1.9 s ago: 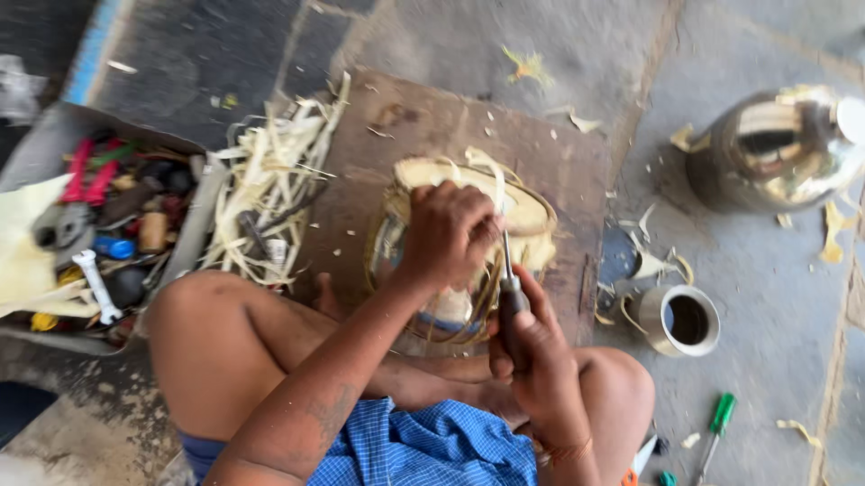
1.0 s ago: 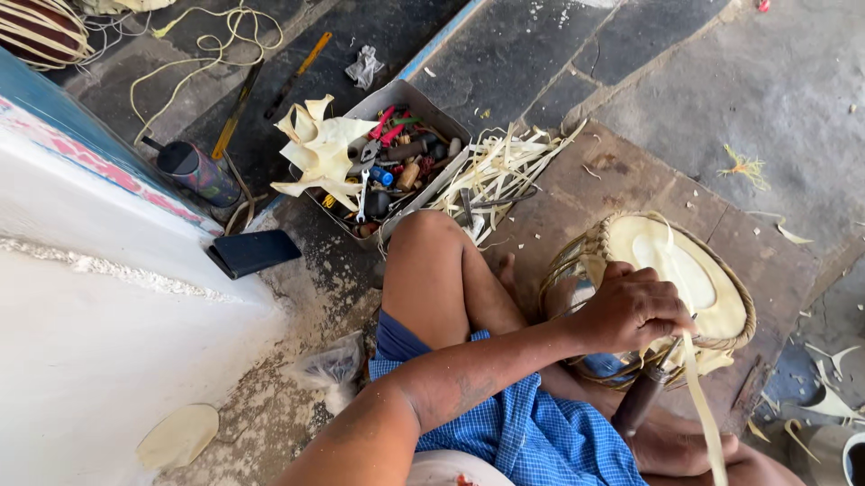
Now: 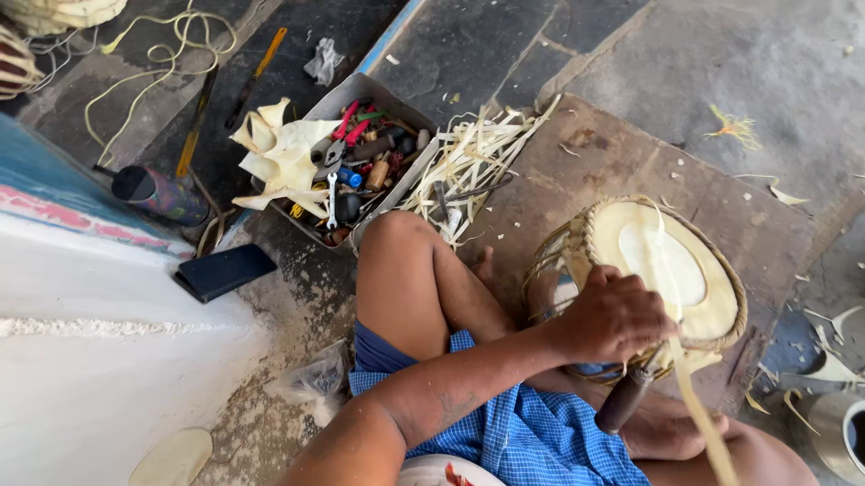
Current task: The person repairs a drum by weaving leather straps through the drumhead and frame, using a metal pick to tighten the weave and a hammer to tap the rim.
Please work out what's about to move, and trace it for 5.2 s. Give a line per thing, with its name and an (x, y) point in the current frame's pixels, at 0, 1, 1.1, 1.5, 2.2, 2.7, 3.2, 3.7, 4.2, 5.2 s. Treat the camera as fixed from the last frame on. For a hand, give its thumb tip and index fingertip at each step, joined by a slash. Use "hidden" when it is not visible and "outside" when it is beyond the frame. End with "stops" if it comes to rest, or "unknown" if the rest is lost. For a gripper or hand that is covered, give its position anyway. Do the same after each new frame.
small drum with hide head: (642, 286) (646, 285) (655, 281) (666, 281) (642, 274) (664, 271) (659, 276) (660, 286) (660, 287) (636, 266)
wooden-handled metal pick: (629, 393) (634, 393) (650, 385) (700, 394) (655, 378) (665, 368) (653, 369) (677, 360) outside (654, 434)
pale leather strap: (700, 412) (667, 353) (666, 348) (635, 258) (598, 259) (627, 228) (630, 227) (639, 226) (786, 228) (634, 328)
left hand: (667, 333)/(677, 329) (678, 334)/(650, 322) (686, 332)/(696, 322) (692, 332)/(692, 335) (662, 357)/(663, 344) (665, 321)/(662, 316) (673, 326)/(665, 318) (691, 304)/(692, 281) (719, 303)/(716, 296) (663, 289)/(659, 275)
right hand: (676, 386)/(665, 379) (659, 414)/(653, 400) (673, 430)/(671, 414) (654, 369)/(664, 377) (660, 362)/(657, 354) (630, 386)/(654, 387) (610, 381)/(628, 380) (628, 369)/(652, 349) (663, 473)/(707, 461) (626, 357)/(643, 364)

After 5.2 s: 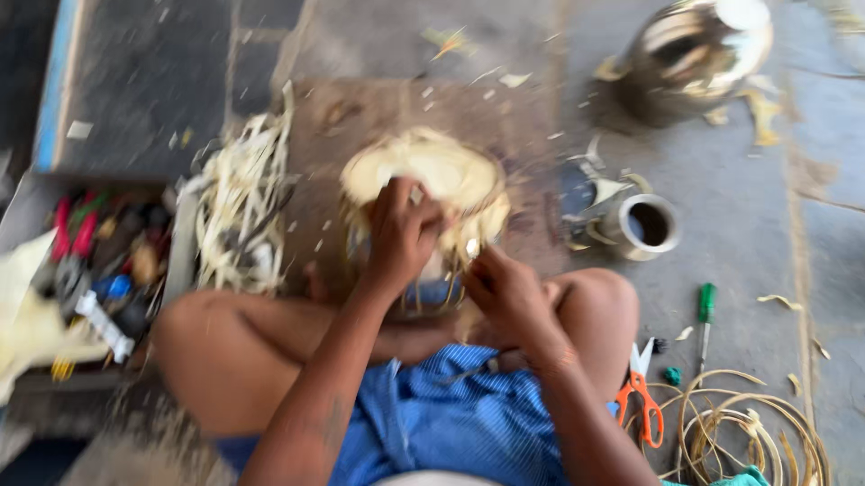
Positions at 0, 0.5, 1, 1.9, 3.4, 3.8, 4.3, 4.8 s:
small drum with hide head: (423, 213) (432, 212) (440, 212) (421, 197) (416, 195) (420, 193) (429, 206) (436, 219)
wooden-handled metal pick: (497, 364) (497, 364) (497, 364) (486, 351) (484, 235) (470, 234) (471, 276) (472, 314)
pale leather strap: (457, 263) (496, 337) (485, 341) (480, 385) stops
pale leather strap: (424, 184) (424, 184) (424, 184) (424, 184) (424, 184) (424, 184) (487, 168) (558, 328)
left hand: (454, 219)/(444, 210) (465, 226)/(460, 213) (458, 227)/(454, 210) (459, 188)/(451, 184) (464, 201)/(423, 177) (462, 193)/(427, 185) (465, 236)/(462, 234) (462, 255)/(457, 251)
right hand: (468, 288)/(484, 285) (504, 285)/(502, 270) (481, 290)/(497, 296) (509, 359)/(490, 332) (481, 258)/(489, 219) (465, 256)/(481, 223) (518, 237)/(472, 233) (669, 414)/(644, 405)

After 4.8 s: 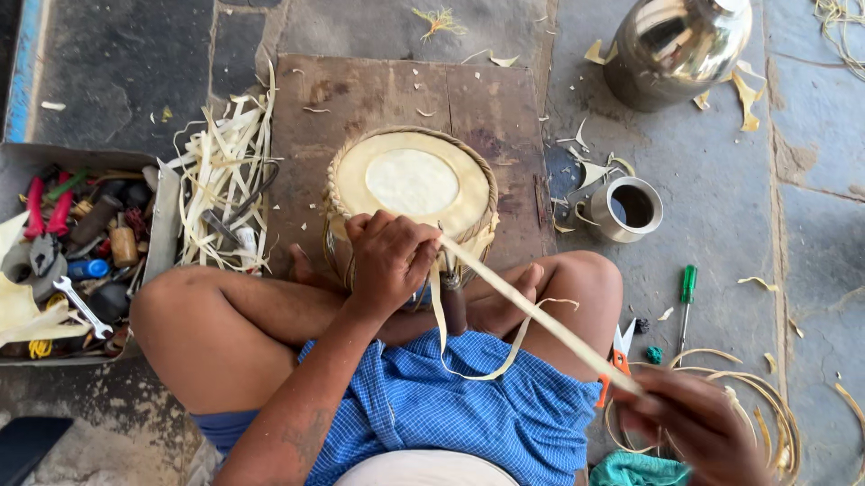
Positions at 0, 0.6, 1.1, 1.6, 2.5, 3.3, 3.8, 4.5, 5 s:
small drum with hide head: (412, 205) (403, 205) (414, 207) (416, 203) (416, 202) (405, 195) (398, 189) stops
wooden-handled metal pick: (454, 300) (454, 300) (454, 300) (454, 300) (449, 279) (544, 258) (451, 239) (443, 214) (500, 219)
pale leather strap: (534, 313) (395, 188) (403, 190) (412, 193) (418, 171) (490, 258) (522, 229) (530, 223) (462, 251)
left hand: (440, 241)/(434, 238) (446, 249)/(426, 226) (438, 239)/(431, 235) (440, 245)/(430, 238) (442, 216)/(434, 194) (442, 214)/(434, 200) (428, 214)/(421, 196) (424, 205)/(412, 188) (431, 211)/(419, 195)
right hand: (639, 394)/(616, 385) (453, 243)/(434, 218) (467, 240)/(472, 208) (464, 240)/(460, 222) (442, 311)/(457, 275) (510, 263)/(519, 268) (447, 259)/(463, 248) (428, 223)/(445, 209) (480, 217)/(489, 204)

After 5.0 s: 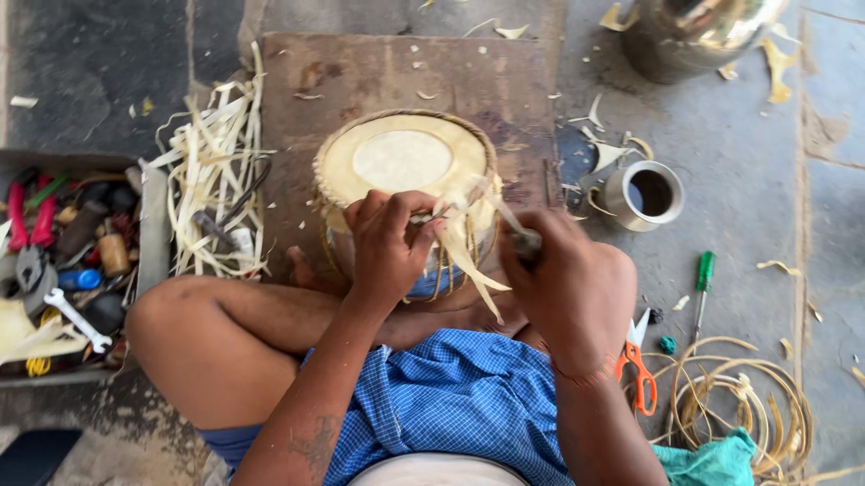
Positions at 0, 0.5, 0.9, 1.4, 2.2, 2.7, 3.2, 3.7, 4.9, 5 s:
small drum with hide head: (407, 192) (411, 193) (414, 183) (422, 199) (433, 197) (423, 196) (414, 174) (414, 171) (421, 194) (421, 194)
wooden-handled metal pick: (522, 236) (487, 245) (548, 272) (535, 293) (714, 216) (738, 184) (467, 149) (408, 131) (427, 219) (427, 219)
pale leather strap: (476, 281) (459, 258) (471, 261) (465, 263) (462, 319) (462, 319) (462, 319) (462, 319) (427, 291) (421, 294)
pale leather strap: (480, 273) (546, 233) (495, 257) (484, 270) (504, 275) (504, 275) (504, 275) (504, 275) (503, 285) (502, 284)
left hand: (445, 221)/(431, 206) (449, 225)/(432, 205) (444, 206)/(439, 189) (455, 206)/(451, 182) (431, 288)/(431, 273) (424, 246)/(418, 238) (417, 229)/(420, 207) (411, 217)/(411, 199) (433, 311)/(427, 312) (426, 319)/(431, 322)
right hand: (499, 234)/(510, 219) (466, 258)/(488, 252) (522, 284)/(533, 283) (514, 313)/(521, 288) (702, 225)/(723, 216) (791, 189)/(776, 175) (522, 124)/(523, 116) (460, 100)/(450, 109) (440, 338)/(441, 329) (438, 343)/(442, 335)

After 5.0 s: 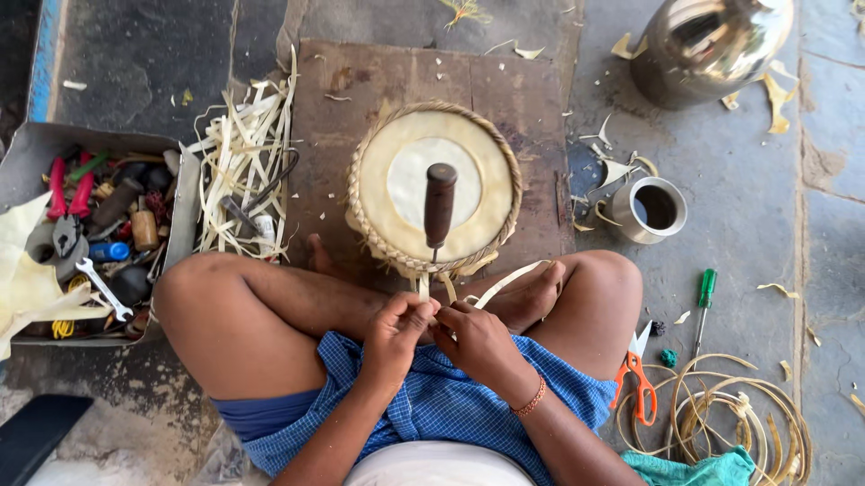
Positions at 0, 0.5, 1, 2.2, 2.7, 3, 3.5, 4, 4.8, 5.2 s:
pale leather strap: (423, 288) (411, 302) (437, 321) (467, 409) (362, 343) (335, 364) (343, 379) (325, 367) (392, 339) (409, 315)
pale leather strap: (500, 283) (504, 293) (481, 297) (485, 319) (480, 308) (494, 331) stops
small dark cloth wad: (658, 328) (658, 328) (658, 328) (658, 328) (658, 328) (660, 321) (693, 254) (630, 226) (551, 226) (458, 266)
left hand: (430, 308)/(433, 312) (404, 299)/(417, 309) (421, 288)/(431, 299) (469, 369)/(487, 354) (485, 394)/(491, 385) (372, 349)/(375, 346) (290, 343)/(293, 339) (323, 278)/(318, 282) (369, 205)/(365, 209) (377, 202)/(375, 204)
right hand: (438, 332)/(443, 325) (457, 309)/(459, 300) (521, 307)/(528, 280) (550, 399)/(549, 387) (559, 355)/(564, 341) (668, 324)/(673, 302) (717, 249)/(712, 240) (642, 222)/(637, 210) (554, 231)/(545, 214) (479, 273)/(455, 272)

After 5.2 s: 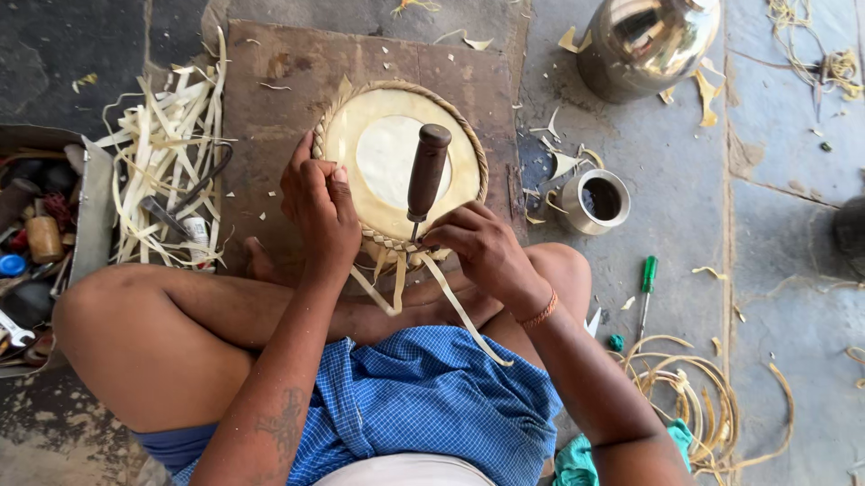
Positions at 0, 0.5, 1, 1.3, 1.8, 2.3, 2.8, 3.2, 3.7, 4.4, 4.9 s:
small drum with hide head: (401, 169) (398, 165) (399, 164) (407, 165) (416, 181) (403, 172) (421, 178) (413, 178) (412, 170) (422, 181) (422, 182)
pale leather strap: (376, 296) (375, 292) (382, 288) (376, 287) (354, 290) (337, 266) (367, 284) (384, 291) (377, 291) (373, 301) (371, 304)
small dark cloth wad: (424, 243) (437, 223) (483, 188) (485, 150) (437, 106) (373, 86) (566, 148) (614, 200) (591, 167) (418, 264) (442, 250)
left hand: (339, 171)/(336, 174) (339, 171)/(334, 174) (345, 169)/(340, 173) (352, 169)/(347, 169) (344, 163)/(340, 167) (336, 152)/(334, 154) (349, 159)/(347, 156) (343, 160)/(335, 165) (332, 156)/(327, 163) (350, 165)/(346, 166) (351, 168)/(348, 170)
right hand: (451, 244)/(427, 243) (464, 235)/(438, 228) (472, 192)/(475, 182) (481, 156)/(487, 148) (439, 107)/(435, 98) (391, 98)/(385, 90) (574, 165)/(565, 144) (622, 193)/(614, 188) (599, 177)/(595, 160) (443, 264)/(421, 254) (458, 256)/(444, 250)

